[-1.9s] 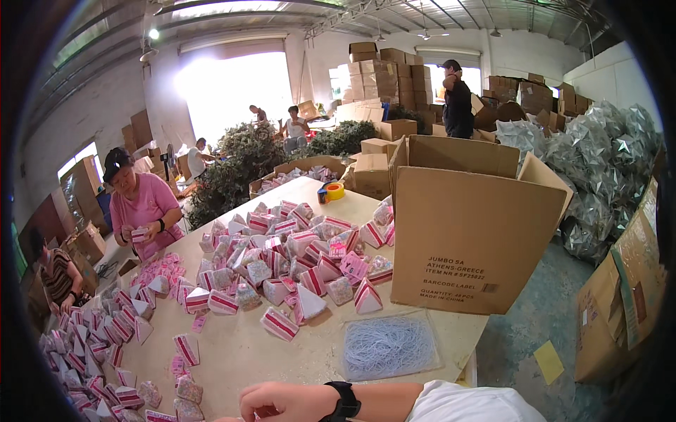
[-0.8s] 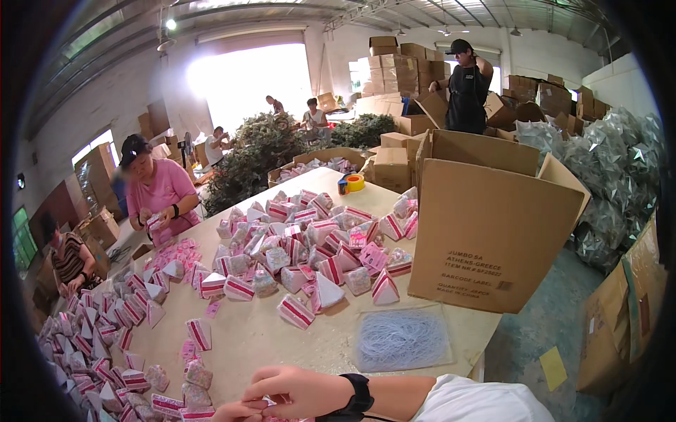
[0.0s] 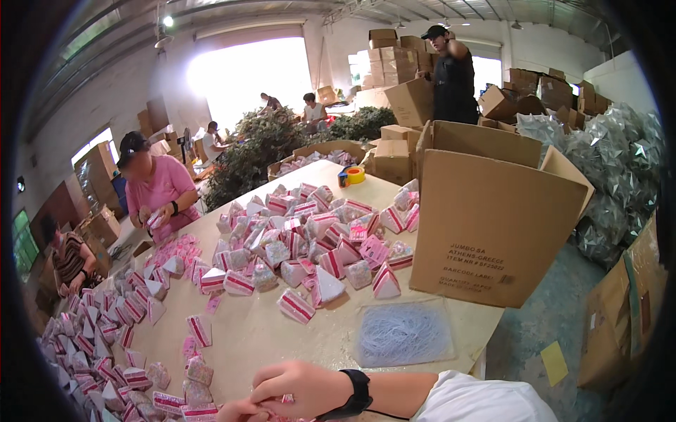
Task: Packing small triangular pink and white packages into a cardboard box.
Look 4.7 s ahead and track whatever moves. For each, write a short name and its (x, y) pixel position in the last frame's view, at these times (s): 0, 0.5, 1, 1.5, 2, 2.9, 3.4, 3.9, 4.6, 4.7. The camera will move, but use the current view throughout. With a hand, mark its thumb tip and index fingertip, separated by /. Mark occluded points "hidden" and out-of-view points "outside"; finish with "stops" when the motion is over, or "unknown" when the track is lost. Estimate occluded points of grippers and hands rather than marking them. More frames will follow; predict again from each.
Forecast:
bunch of pink and white triangular packages: (281, 407) (283, 413) (289, 416) (284, 418) (284, 418) (286, 418) (288, 420) (289, 419) (291, 385) (281, 374)
left hand: (264, 413)/(260, 412) (269, 410)/(265, 409) (259, 404)/(255, 405) (262, 406)/(253, 403) (258, 402)/(249, 400) (255, 410)/(239, 399) (260, 410)/(241, 400) (261, 407)/(247, 397) (173, 371)/(200, 343) (162, 357)/(193, 320)
right hand: (270, 407)/(264, 402) (265, 395)/(263, 392) (265, 378)/(261, 377) (264, 396)/(256, 396) (263, 400)/(256, 399) (268, 405)/(251, 397) (269, 412)/(251, 404) (266, 401)/(261, 401) (334, 272)/(332, 278) (328, 276)/(326, 282)

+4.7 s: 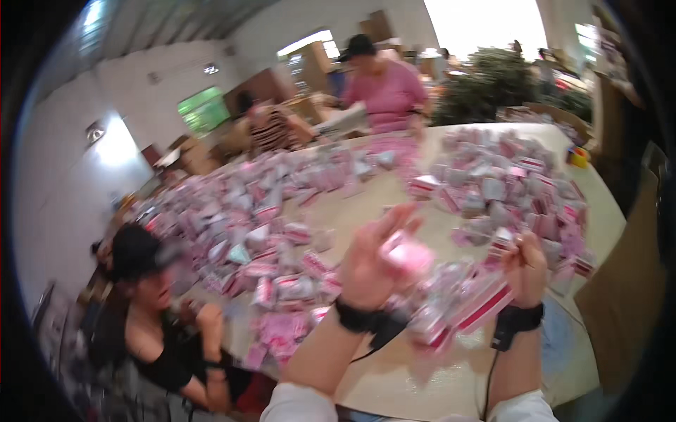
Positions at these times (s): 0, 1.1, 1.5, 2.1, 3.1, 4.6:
bunch of pink and white triangular packages: (444, 295) (426, 318) (467, 238) (446, 267) (430, 342) (381, 300)
left hand: (354, 228)/(401, 209) (404, 270)/(413, 287) (421, 228)/(427, 232) (423, 261)/(425, 266) (414, 191)/(394, 232) outside/(429, 411)
right hand: (529, 234)/(525, 239) (463, 282)/(463, 282) (446, 280)/(448, 276) (426, 281)/(424, 278) (404, 323)/(397, 309) (408, 198)/(408, 212)

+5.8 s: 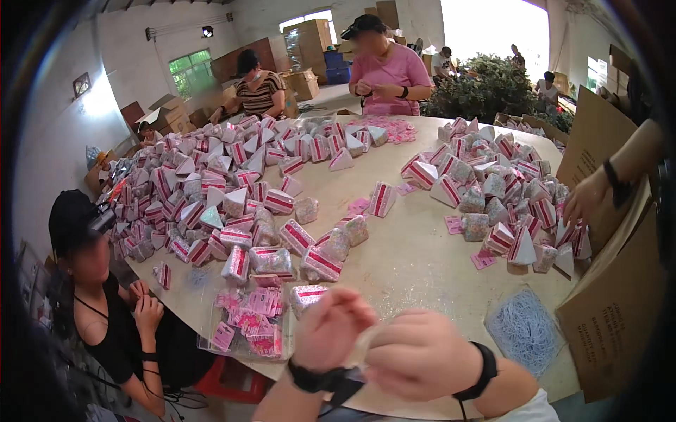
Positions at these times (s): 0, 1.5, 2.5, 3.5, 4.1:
triangular cake-slice package with pink tag: hidden (465, 198) (419, 300) (419, 300) (406, 341)
left hand: (318, 296)/(350, 298) (353, 378)/(340, 348) (353, 375)/(342, 348) (401, 273)/(407, 275) (410, 303)/(417, 296)
right hand: (371, 373)/(377, 365) (450, 215)/(452, 211) (454, 267)/(451, 260) (470, 279)/(476, 276) (459, 237)/(459, 233)

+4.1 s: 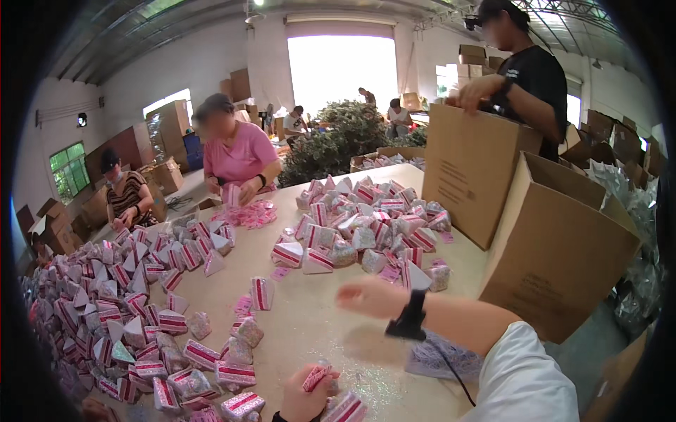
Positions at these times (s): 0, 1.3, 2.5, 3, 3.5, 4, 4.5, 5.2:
triangular cake-slice package with pink tag: (345, 409) (347, 413) (350, 412) (350, 419) (344, 408) (290, 391) (296, 394) (305, 398)
glittery triangular package with pink tag: hidden hidden (355, 280) (351, 334) (356, 335) (329, 371) (335, 375) (297, 343)
pink-striped triangular package: hidden (349, 264) (304, 339) stops
left hand: (329, 379)/(332, 370) (330, 375)/(332, 369) (345, 378)/(341, 371) (345, 388)/(340, 370) (311, 371)/(313, 364) (231, 367)/(246, 358) (354, 394)/(328, 359) (198, 358)/(218, 347)
right hand: (345, 306)/(344, 300) (364, 274)/(369, 264) (346, 276)/(350, 262) (363, 346)/(342, 315) (370, 328)/(356, 315) (371, 336)/(358, 322) (348, 357)/(318, 339) (347, 375)/(341, 365)

